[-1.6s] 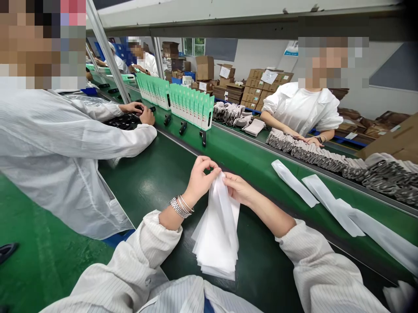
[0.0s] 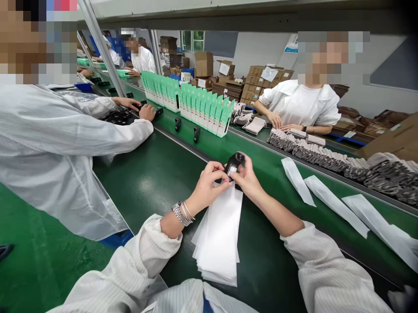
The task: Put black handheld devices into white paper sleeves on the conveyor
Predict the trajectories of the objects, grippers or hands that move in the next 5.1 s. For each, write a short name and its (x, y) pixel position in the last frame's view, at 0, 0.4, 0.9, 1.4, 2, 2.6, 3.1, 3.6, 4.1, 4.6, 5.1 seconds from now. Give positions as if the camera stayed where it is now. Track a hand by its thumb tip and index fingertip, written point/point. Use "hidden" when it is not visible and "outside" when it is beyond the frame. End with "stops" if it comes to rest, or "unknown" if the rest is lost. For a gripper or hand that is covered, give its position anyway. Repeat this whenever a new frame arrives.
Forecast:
black handheld device: (196, 135) (196, 135) (196, 135) (212, 135) hidden hidden hidden hidden hidden hidden hidden
black handheld device: (178, 123) (178, 123) (178, 123) (178, 123) (178, 123) (178, 123) (209, 134) (267, 151) hidden hidden hidden
white paper sleeve: (222, 222) (248, 181) (417, 232) stops
white paper sleeve: hidden (222, 229) (222, 229) (222, 229) (216, 213) (299, 182) stops
white paper sleeve: hidden hidden hidden hidden hidden (223, 232) (223, 232) (225, 223) (257, 163) (311, 195) (311, 195)
left hand: (229, 182)/(227, 183) (217, 174)/(215, 176) (220, 182)/(218, 188) (220, 185)/(217, 186) (226, 174)/(226, 175) (219, 185)/(218, 189) (221, 184)/(220, 187) (230, 184)/(228, 185) (216, 171)/(216, 175) (220, 178)/(220, 182) (221, 179)/(219, 179)
right hand: (232, 172)/(237, 154) (247, 157)/(242, 160) (229, 155)/(228, 145) (221, 146)/(222, 142) (228, 180)/(220, 177) (227, 150)/(226, 140) (217, 143)/(217, 138) (235, 173)/(245, 151) (246, 144)/(243, 149) (232, 177)/(229, 176) (234, 173)/(230, 173)

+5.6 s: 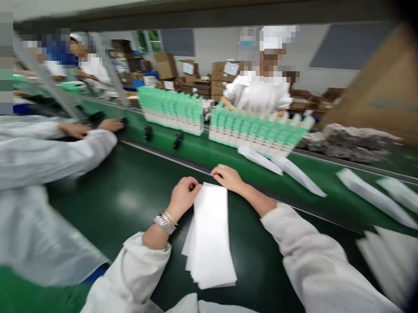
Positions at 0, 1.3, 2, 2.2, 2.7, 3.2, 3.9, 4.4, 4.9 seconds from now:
black handheld device: (178, 140) (216, 162) hidden hidden hidden hidden hidden hidden hidden
black handheld device: (148, 133) (148, 133) (148, 133) (148, 133) (162, 149) (173, 149) hidden hidden hidden
white paper sleeve: (213, 235) (206, 234) (207, 208) (221, 167) (258, 165) stops
white paper sleeve: hidden hidden (210, 241) (210, 241) (210, 241) (206, 236) (206, 221) (236, 162) (236, 162)
left hand: (200, 186)/(199, 188) (205, 190)/(204, 192) (197, 181)/(198, 185) (203, 194)/(198, 194) (201, 191)/(203, 196) (206, 190)/(203, 193) (193, 179)/(194, 182) (195, 183)/(197, 184) (196, 184)/(198, 186)
right hand: (215, 175)/(212, 177) (214, 164)/(225, 140) (206, 170)/(209, 174) (227, 137)/(228, 142) (179, 155)/(177, 146) (202, 154)/(208, 138) (200, 189)/(199, 196) (217, 162)/(214, 160) (213, 172)/(211, 175)

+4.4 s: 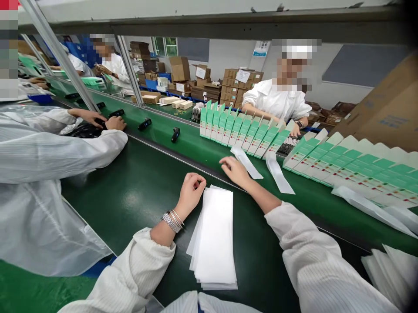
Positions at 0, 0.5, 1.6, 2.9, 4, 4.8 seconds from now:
black handheld device: (176, 135) (176, 135) (176, 135) (176, 135) (227, 152) (232, 169)
left hand: (204, 182)/(206, 184) (204, 184)/(205, 186) (200, 187)/(202, 189) (198, 188)/(200, 190) (205, 189)/(204, 195) (215, 190)/(214, 192)
right hand: (225, 165)/(222, 162) (221, 174)/(218, 177) (219, 177)/(217, 180) (219, 178)/(217, 181) (223, 157)/(226, 154) (226, 171)/(238, 146)

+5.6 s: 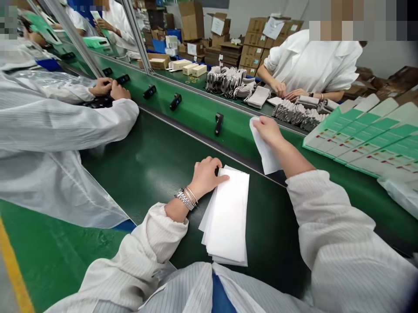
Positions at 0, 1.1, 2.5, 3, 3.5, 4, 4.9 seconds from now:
black handheld device: (219, 123) (245, 146) (238, 160) (268, 140) (260, 140) hidden hidden
black handheld device: (176, 102) (176, 102) (176, 102) (176, 102) (176, 102) (176, 102) (241, 137)
white paper sleeve: (264, 146) (388, 185) stops
white paper sleeve: (229, 213) (232, 212) (233, 209) (232, 207) (238, 211) (268, 161) (309, 158)
left hand: (226, 175)/(221, 170) (233, 172)/(233, 173) (221, 163)/(221, 166) (223, 165)/(223, 168) (240, 168)/(239, 171) (223, 158)/(221, 160) (223, 170)/(221, 171)
right hand: (251, 123)/(252, 128) (238, 151)/(255, 124) (233, 170)/(229, 156) (269, 129)/(273, 120) (256, 139)/(267, 113) (257, 132)/(250, 139) (235, 139)/(250, 118)

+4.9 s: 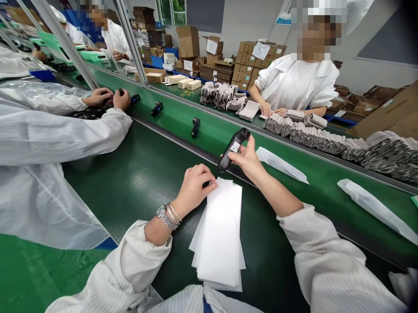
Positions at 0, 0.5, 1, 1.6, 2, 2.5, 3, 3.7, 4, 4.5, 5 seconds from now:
black handheld device: (195, 128) (195, 128) (195, 128) (223, 147) (225, 175) hidden hidden hidden hidden hidden hidden
black handheld device: (157, 109) (157, 109) (157, 109) (157, 109) (157, 109) (157, 109) (157, 109) (157, 109) (157, 109) (157, 109) (214, 133)
white paper sleeve: (222, 230) (211, 223) (237, 149) (329, 181) stops
white paper sleeve: hidden hidden (220, 234) (221, 232) (222, 226) (244, 144) outside stops
left hand: (216, 184)/(214, 185) (217, 170)/(217, 173) (214, 184)/(213, 186) (216, 181)/(214, 183) (219, 179)/(219, 181) (209, 172)/(211, 176) (211, 175)/(213, 178) (212, 179)/(215, 181) (212, 180)/(215, 182) (215, 185)/(212, 185) (213, 179)/(212, 186)
right hand: (227, 152)/(242, 131) (219, 178)/(210, 178) (226, 134)/(227, 131) (222, 150)/(233, 131) (225, 170)/(217, 167) (238, 124)/(236, 128) (232, 168)/(228, 169) (232, 167)/(229, 168) (232, 169)/(229, 170) (233, 168)/(230, 169) (212, 138)/(217, 132)

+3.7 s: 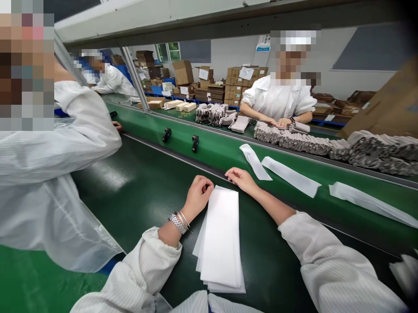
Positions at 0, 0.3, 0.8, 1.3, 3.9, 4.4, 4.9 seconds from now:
black handheld device: (195, 143) (195, 143) (195, 143) (208, 147) hidden hidden hidden
white paper sleeve: (222, 237) (222, 237) (222, 237) (222, 237) hidden hidden (285, 197)
right hand: (228, 175)/(226, 177) (229, 177)/(227, 178) (230, 176)/(227, 177) (209, 151)/(214, 146) unknown

